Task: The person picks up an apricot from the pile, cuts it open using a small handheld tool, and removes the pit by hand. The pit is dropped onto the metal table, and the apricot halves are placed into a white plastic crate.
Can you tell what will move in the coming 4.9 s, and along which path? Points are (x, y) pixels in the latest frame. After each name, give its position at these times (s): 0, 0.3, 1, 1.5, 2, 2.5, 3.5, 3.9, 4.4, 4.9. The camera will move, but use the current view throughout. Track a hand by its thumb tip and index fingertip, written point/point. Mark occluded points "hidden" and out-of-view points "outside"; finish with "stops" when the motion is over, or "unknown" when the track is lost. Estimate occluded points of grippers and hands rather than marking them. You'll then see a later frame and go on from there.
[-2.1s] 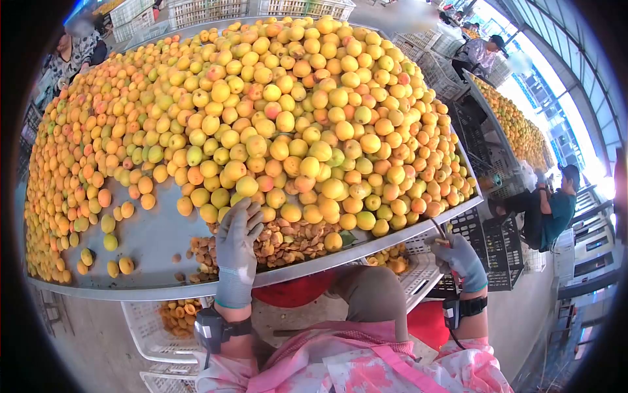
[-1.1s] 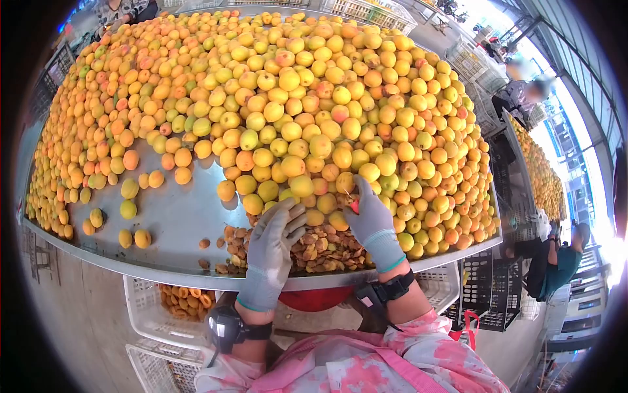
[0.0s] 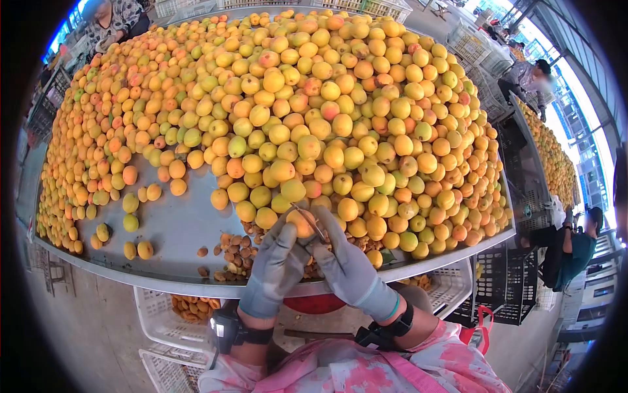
red-handled pitting knife: (322, 234) (316, 235) (320, 244) (317, 244) (319, 243) (321, 247) (315, 245) (311, 251) (324, 242) (339, 244)
orange apricot: (300, 223) (297, 228) (306, 233) (301, 231) (301, 229) (301, 238) (299, 235) (294, 238) (307, 238) (310, 232)
left hand: (287, 226)/(302, 204) (289, 233)/(302, 210) (299, 237)/(305, 215) (305, 241)/(310, 228) (305, 239)/(301, 214) (307, 244)/(302, 218) (308, 244)/(302, 222) (309, 241)/(297, 215) (314, 248)/(308, 220) (305, 242)/(302, 212)
right hand: (315, 251)/(326, 207) (312, 256)/(322, 210) (314, 253)/(323, 210) (311, 252)/(315, 208) (314, 252)/(316, 213) (314, 255)/(313, 224) (309, 258)/(313, 212) (305, 266)/(310, 218) (321, 255)/(312, 226) (341, 240)/(323, 226)

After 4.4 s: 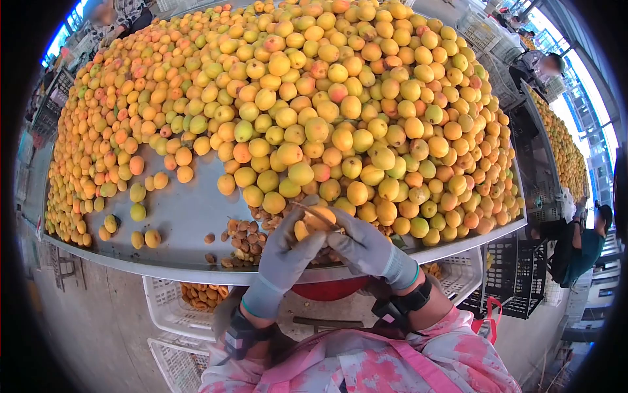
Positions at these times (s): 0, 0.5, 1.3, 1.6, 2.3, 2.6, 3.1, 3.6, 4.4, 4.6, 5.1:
red-handled pitting knife: (332, 226) (347, 229) (199, 324) (410, 217) (363, 194) (346, 191) (293, 248) (369, 180) (374, 193) (358, 196) (367, 191)
orange apricot: (314, 222) (319, 215) (313, 227) (311, 231) (323, 229) (329, 237) (334, 236) (339, 235) (308, 217) (266, 223) (161, 295)
left hand: (321, 232)/(316, 203) (312, 226)/(310, 195) (288, 243)/(284, 213) (327, 238)/(319, 217) (346, 232)/(334, 217) (357, 246)/(352, 222) (357, 252)/(355, 226) (364, 251)/(361, 226) (320, 218)/(317, 198) (287, 215)/(283, 199) (166, 287)/(162, 282)
right hand: (328, 239)/(319, 210) (349, 224)/(331, 209) (186, 331)/(167, 285) (392, 198)/(383, 177) (339, 188)/(330, 183) (327, 195)/(318, 191) (276, 262)/(279, 244) (378, 161)/(353, 179) (364, 194)/(372, 177) (353, 203)/(360, 179) (354, 201)/(361, 176)

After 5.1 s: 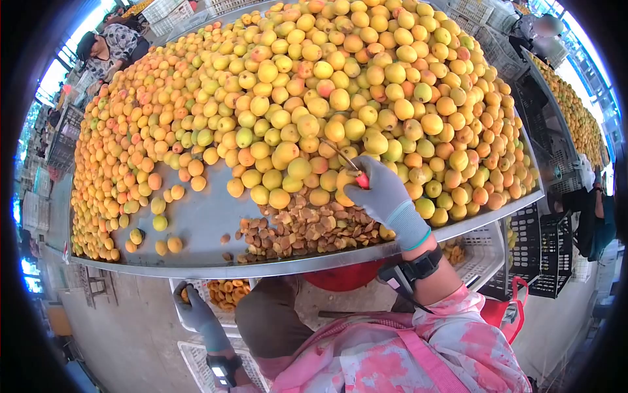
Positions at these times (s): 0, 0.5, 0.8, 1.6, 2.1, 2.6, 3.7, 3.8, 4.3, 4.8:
red-handled pitting knife: (360, 177) (341, 194) (345, 189) (319, 206) (322, 202) (327, 206) (325, 217) stops
yellow-orange apricot: (347, 181) (317, 213) (325, 206) (303, 209) stops
left hand: (189, 286)/(185, 282) (280, 232)/(271, 204) (321, 210)/(320, 187) (297, 212)/(304, 191) (300, 211)/(299, 189) (296, 213)/(301, 188) (304, 213)/(305, 193) stops
right hand: (349, 188)/(354, 163) (326, 208)/(319, 201) (332, 197)/(328, 189) (312, 212)/(315, 186) (310, 210)/(312, 182) (340, 194)/(317, 222) (321, 231)/(323, 187) stops

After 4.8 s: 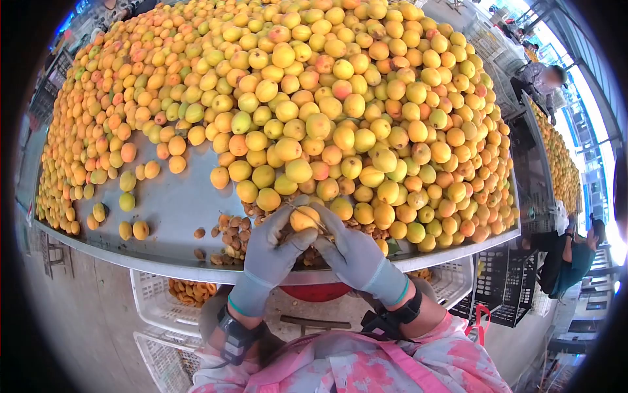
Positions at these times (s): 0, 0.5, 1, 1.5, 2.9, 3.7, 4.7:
red-handled pitting knife: (326, 233) (322, 229) (323, 230) (310, 231) (350, 220) (386, 217) (370, 186)
yellow-orange apricot: (304, 219) (303, 218) (303, 218) (298, 224) (296, 225) (313, 233) (318, 237)
left hand: (310, 228)/(307, 200) (309, 227)/(298, 197) (312, 230)/(302, 201) (318, 229)/(306, 209) (261, 205)/(294, 193) (331, 237)/(326, 219) (332, 237)/(328, 218)
right hand: (318, 245)/(322, 200) (314, 244)/(320, 200) (317, 246)/(321, 196) (314, 254)/(316, 204) (328, 225)/(323, 195) (358, 210)/(363, 177) (372, 165)/(347, 162)

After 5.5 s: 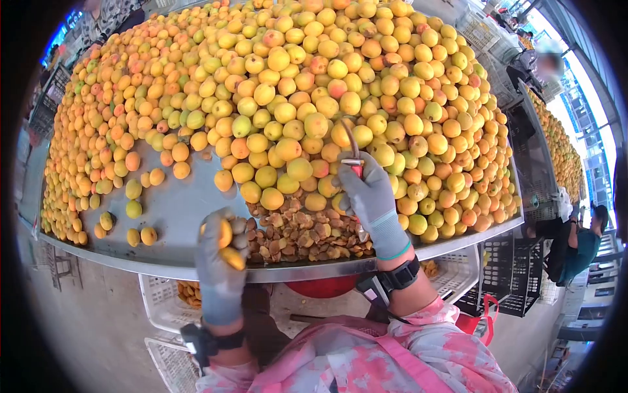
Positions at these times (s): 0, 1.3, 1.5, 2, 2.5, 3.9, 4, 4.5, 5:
red-handled pitting knife: (356, 169) (327, 197) (341, 193) (344, 199) (344, 205) (329, 217) (328, 218) (327, 221) (332, 221)
yellow-green apricot: (341, 202) (317, 203) (312, 201) (317, 210) (314, 214) (300, 219) (299, 220) (304, 214) (303, 206)
left hand: (211, 215)/(226, 214) (282, 196)/(288, 187) (283, 200)/(289, 189) (324, 223)/(321, 189) (308, 210)/(315, 200) (297, 227)/(303, 196) (296, 228)/(301, 198) (295, 216)/(310, 194) (291, 212)/(305, 188)
right hand: (346, 163)/(342, 161) (320, 213)/(325, 185) (318, 206)/(321, 190) (328, 198)/(324, 194) (328, 203)/(325, 203) (315, 223)/(322, 181) (314, 223)/(321, 182) (345, 203)/(312, 237) (324, 234)/(330, 193)

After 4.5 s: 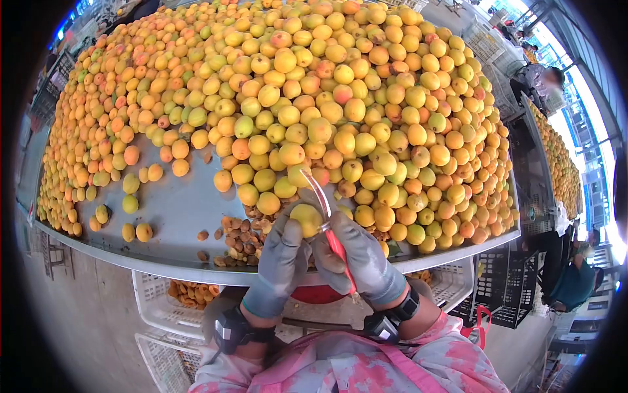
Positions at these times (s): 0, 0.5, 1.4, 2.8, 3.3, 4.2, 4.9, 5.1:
red-handled pitting knife: (328, 229) (332, 228) (333, 233) (329, 232) (326, 231) (326, 232) (308, 234) (308, 234)
yellow-green apricot: (305, 220) (304, 212) (312, 220) (306, 218) (305, 218) (302, 219) (291, 225) (295, 229)
left hand: (296, 222)/(311, 200) (291, 217)/(307, 194) (312, 229)/(311, 201) (308, 230)/(312, 211) (302, 225)/(308, 202) (310, 235)/(294, 207) (313, 227)/(297, 212) (315, 231)/(300, 213)
right hand: (347, 212)/(312, 244) (324, 241)/(331, 200) (326, 245)/(334, 203) (319, 243)/(325, 192) (317, 243)/(327, 193) (313, 244)/(315, 196) (305, 254)/(312, 199) (313, 256)/(315, 203)

